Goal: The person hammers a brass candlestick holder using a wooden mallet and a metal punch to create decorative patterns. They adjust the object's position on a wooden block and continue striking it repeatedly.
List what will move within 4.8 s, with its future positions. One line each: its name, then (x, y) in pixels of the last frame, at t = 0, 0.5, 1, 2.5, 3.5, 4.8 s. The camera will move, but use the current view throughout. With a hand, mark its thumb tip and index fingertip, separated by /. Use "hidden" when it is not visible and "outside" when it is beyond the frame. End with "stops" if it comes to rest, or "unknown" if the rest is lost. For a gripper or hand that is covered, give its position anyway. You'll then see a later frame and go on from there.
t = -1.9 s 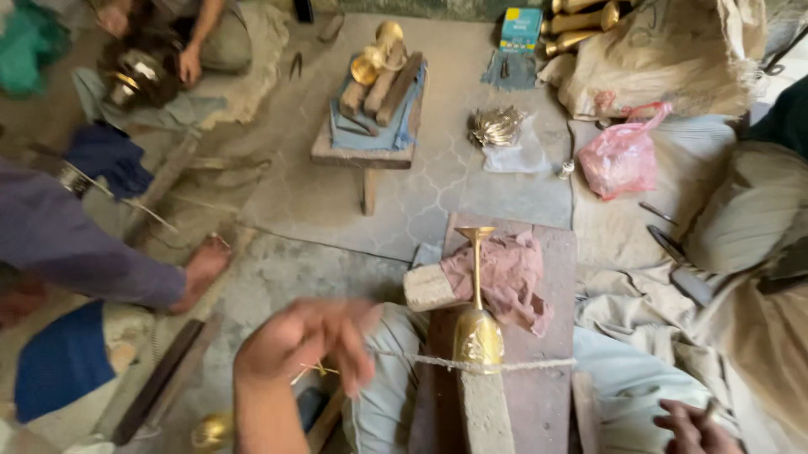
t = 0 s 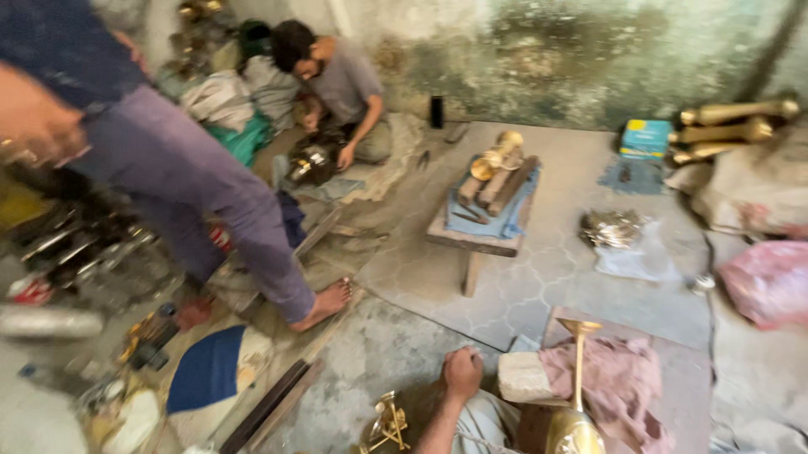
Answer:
metal punch: hidden hidden outside (614, 390) (628, 392) (643, 403)

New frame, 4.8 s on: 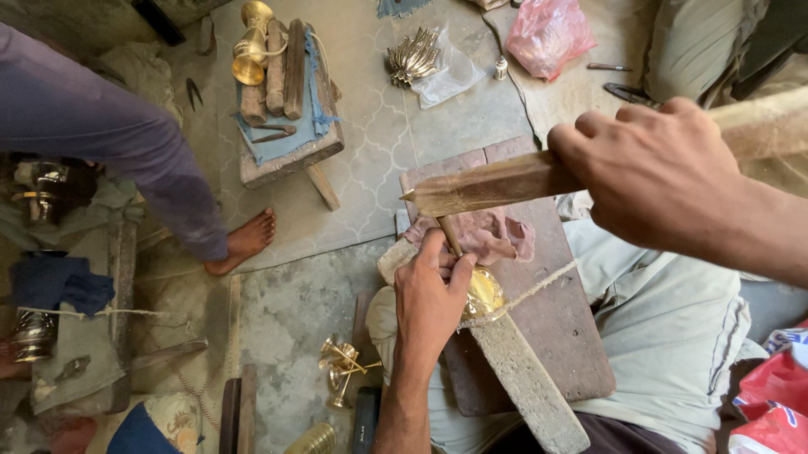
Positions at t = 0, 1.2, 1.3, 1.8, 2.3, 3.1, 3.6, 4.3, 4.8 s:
wooden mallet stick: (612, 156) (627, 162) (601, 169) (616, 154) (604, 156) (606, 135) (559, 129) (584, 132) (539, 123)
right hand: (601, 163)/(593, 153) (608, 179)/(594, 156) (610, 185)/(592, 152) (632, 169)/(611, 126) (607, 177)/(589, 139) (590, 155)/(564, 134) (582, 144)/(554, 103) (576, 140)/(548, 117) (567, 140)/(545, 108)

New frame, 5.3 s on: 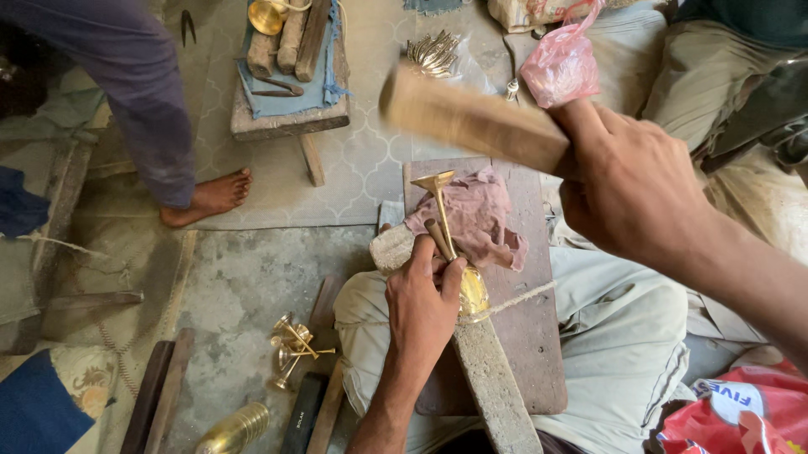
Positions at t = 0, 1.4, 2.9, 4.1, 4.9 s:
wooden mallet stick: (568, 146) (618, 174) (424, 197) (661, 287) (651, 292)
metal punch: (441, 242) (457, 236) (407, 295) (506, 248) (507, 252)
brass goblet-shaped candlestick holder: (468, 279) (468, 279) (459, 282) (470, 298) (470, 298)
left hand: (463, 260)/(444, 256) (471, 261)/(455, 245) (434, 311)/(419, 297) (503, 272)/(488, 252) (503, 276)/(492, 254)
right hand: (581, 171)/(566, 128) (610, 189)/(584, 162) (422, 201)/(423, 178) (654, 312)/(663, 263) (653, 313)/(651, 269)

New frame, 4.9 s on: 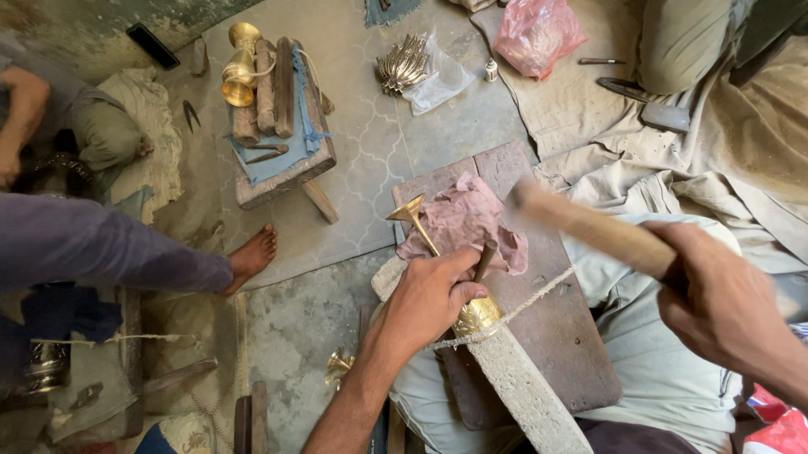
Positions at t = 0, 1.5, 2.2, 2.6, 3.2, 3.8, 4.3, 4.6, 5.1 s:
wooden mallet stick: (656, 256) (642, 231) (643, 196) (643, 221) (617, 199) (637, 193) (607, 186) (617, 187) (561, 180)
metal punch: (484, 264) (470, 266) (466, 259) (466, 264) (462, 259) (462, 260) (457, 257) (456, 259) (445, 259)
left hand: (486, 290)/(469, 270) (480, 287)/(463, 267) (480, 284)/(461, 265) (483, 289)/(463, 271) (481, 284)/(459, 273) (482, 282)/(458, 277) (476, 277)/(455, 274) (478, 279)/(457, 274) (464, 279)/(446, 274)
right hand: (664, 279)/(651, 230) (657, 252)/(645, 205) (649, 248)/(648, 188) (659, 233)/(628, 191) (642, 223)/(613, 176) (639, 210)/(608, 174) (629, 207)/(606, 173) (621, 198)/(587, 172) (593, 202)/(554, 168)

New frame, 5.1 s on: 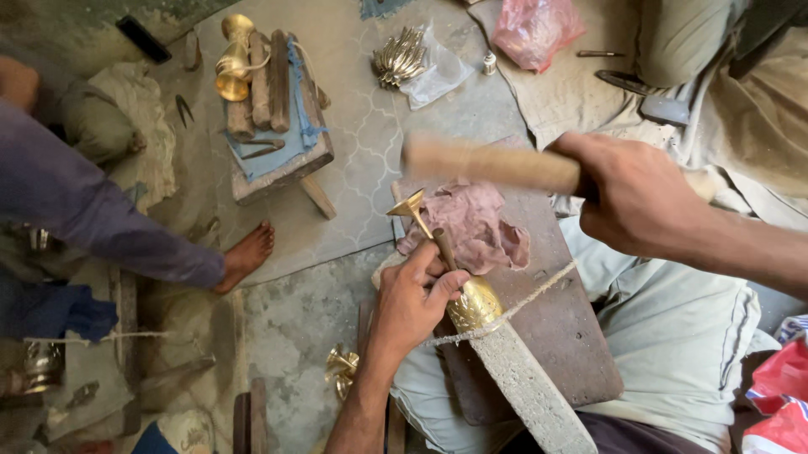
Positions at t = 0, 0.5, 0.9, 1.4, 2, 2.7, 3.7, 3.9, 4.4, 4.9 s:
wooden mallet stick: (562, 173) (552, 172) (538, 167) (541, 162) (573, 135) (513, 126) (544, 96) (545, 103) (476, 111) (475, 119)
metal punch: (447, 252) (446, 251) (446, 247) (443, 246) (435, 246) (436, 232) (436, 231) (439, 228) (432, 228) (431, 228)
left hand: (466, 272)/(447, 268) (467, 270)/(449, 268) (467, 268)/(449, 265) (465, 264)/(447, 261) (460, 260)/(445, 250) (463, 248)/(444, 239) (462, 243)/(436, 228) stops
right hand: (594, 194)/(555, 161) (573, 190)/(544, 163) (567, 180)/(539, 161) (568, 173)/(545, 157) (560, 157)/(536, 143) (537, 135)/(502, 117) (528, 102)/(504, 98) (526, 104)/(503, 98) (513, 111)/(484, 97) (516, 133)/(475, 107)

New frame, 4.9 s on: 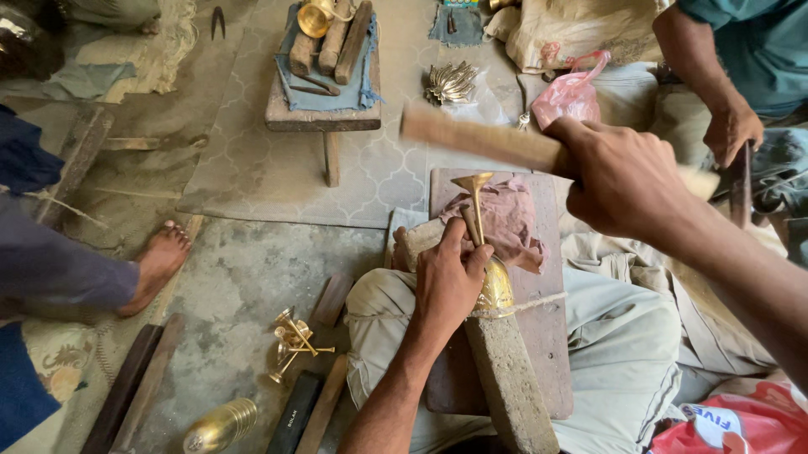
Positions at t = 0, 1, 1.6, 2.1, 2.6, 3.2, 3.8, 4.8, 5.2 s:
wooden mallet stick: (558, 154) (563, 146) (607, 157) (570, 140) (565, 149) (585, 148) (616, 160) (590, 165) (603, 165)
metal punch: (472, 227) (470, 230) (473, 237) (470, 232) (468, 238) (471, 238) (474, 244) stops
left hand: (492, 246)/(472, 233) (491, 248)/(471, 243) (493, 249)/(472, 246) (492, 249)/(471, 244) (492, 256)/(475, 251) (493, 255)/(473, 254) stops
right hand: (585, 178)/(563, 145) (592, 168)/(574, 133) (597, 155)/(570, 140) (596, 170)/(586, 138) (595, 165)/(573, 144) (605, 169)/(595, 142) (601, 166)/(581, 150) (601, 174)/(576, 148) (597, 176)/(580, 150)

